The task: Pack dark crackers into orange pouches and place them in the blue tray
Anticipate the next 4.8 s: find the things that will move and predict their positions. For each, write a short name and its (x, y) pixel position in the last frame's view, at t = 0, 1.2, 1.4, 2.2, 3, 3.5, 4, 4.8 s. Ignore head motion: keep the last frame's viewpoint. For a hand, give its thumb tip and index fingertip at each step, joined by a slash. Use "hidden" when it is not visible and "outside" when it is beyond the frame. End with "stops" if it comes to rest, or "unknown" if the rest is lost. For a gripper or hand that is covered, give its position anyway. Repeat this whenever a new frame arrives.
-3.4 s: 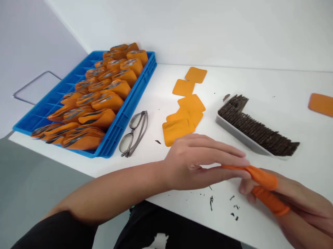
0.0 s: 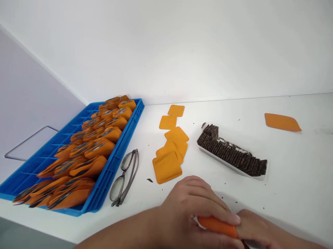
orange pouch: (167, 167) (167, 167) (167, 167) (167, 167) (176, 155) (166, 150) (176, 146) (190, 156)
left hand: outside/(239, 226) (263, 225)/(249, 201) (271, 245)/(268, 210) (158, 158)/(189, 155) (179, 166)/(168, 139) (170, 143)/(168, 141) (162, 139)/(161, 140) (189, 159)/(183, 162)
right hand: outside outside/(212, 248) (223, 242)/(203, 212) (204, 187)/(191, 181) (195, 180)/(192, 187) (195, 177)/(185, 175) (200, 173)/(198, 149) (207, 167)/(203, 164)

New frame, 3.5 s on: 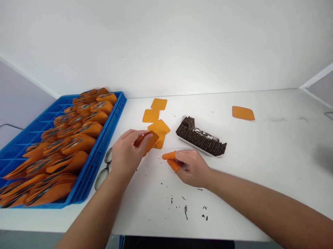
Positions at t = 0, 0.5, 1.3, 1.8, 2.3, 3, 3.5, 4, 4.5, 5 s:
orange pouch: (148, 142) (155, 136) (168, 144) (174, 146) (178, 167) (167, 161) (171, 159) (168, 151) (179, 163) (179, 169)
left hand: (151, 135)/(150, 133) (141, 132)/(141, 133) (165, 147)/(162, 151) (165, 145)/(164, 150) (188, 190)/(186, 149) (170, 169)/(174, 152) (170, 174)/(174, 155) (177, 160)/(163, 133) (186, 178)/(183, 154) (188, 183)/(179, 166)
right hand: (172, 162)/(165, 162) (175, 158)/(173, 138) (181, 152)/(178, 150) (179, 154)/(192, 164) (169, 163)/(190, 172) (168, 176)/(170, 158) (167, 171)/(174, 154) (172, 161)/(171, 147) (165, 175)/(196, 176) (165, 181)/(194, 176)

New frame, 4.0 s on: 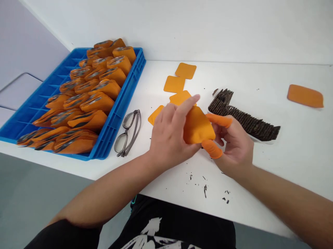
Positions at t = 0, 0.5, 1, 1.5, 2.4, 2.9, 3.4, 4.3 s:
orange pouch: (198, 126) (211, 142) (210, 148) (204, 148) (196, 133) (193, 137) (194, 137) (188, 133)
left hand: (206, 138)/(199, 101) (215, 159)/(220, 132) (225, 166)/(211, 145) (214, 160)/(207, 142) (200, 147)/(203, 130) (203, 153)/(214, 132) (198, 149)/(211, 135) (193, 140)/(193, 138)
right hand: (202, 138)/(205, 121) (195, 152)/(232, 160) (192, 158)/(231, 160) (193, 162)/(201, 141) (195, 151)/(206, 144) (187, 161)/(197, 150) (188, 158)/(207, 152) (277, 137)/(231, 148)

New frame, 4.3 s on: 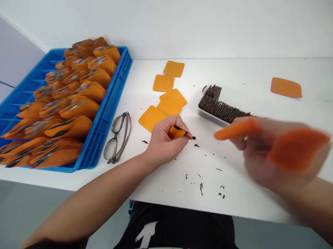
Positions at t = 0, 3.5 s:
orange pouch: (180, 133) (193, 139)
left hand: (185, 139)/(185, 137) (201, 150)/(201, 123)
right hand: (264, 131)/(222, 145) (216, 132)/(209, 125)

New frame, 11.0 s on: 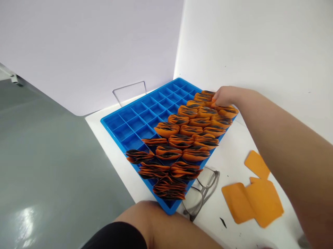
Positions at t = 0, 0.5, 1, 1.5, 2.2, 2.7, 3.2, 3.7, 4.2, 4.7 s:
right hand: (213, 109)/(212, 106) outside/(326, 113) outside outside outside outside outside outside outside outside

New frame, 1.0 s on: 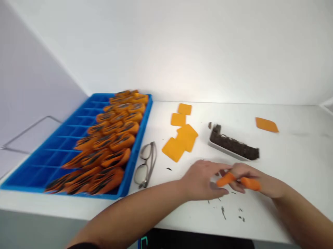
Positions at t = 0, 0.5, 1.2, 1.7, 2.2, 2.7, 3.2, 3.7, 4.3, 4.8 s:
left hand: (233, 199)/(235, 170) (230, 175)/(224, 163) (229, 176)/(222, 166) (233, 179)/(228, 166) (235, 181)/(229, 165) (229, 177)/(225, 172) (233, 181)/(231, 172) unknown
right hand: (228, 188)/(225, 191) (233, 177)/(222, 183) (241, 173)/(232, 186) (238, 175)/(229, 182) (245, 172)/(230, 175) (251, 159)/(227, 175) (247, 164)/(224, 174) (259, 162)/(227, 179) (262, 159)/(230, 175) (273, 164)/(231, 178)

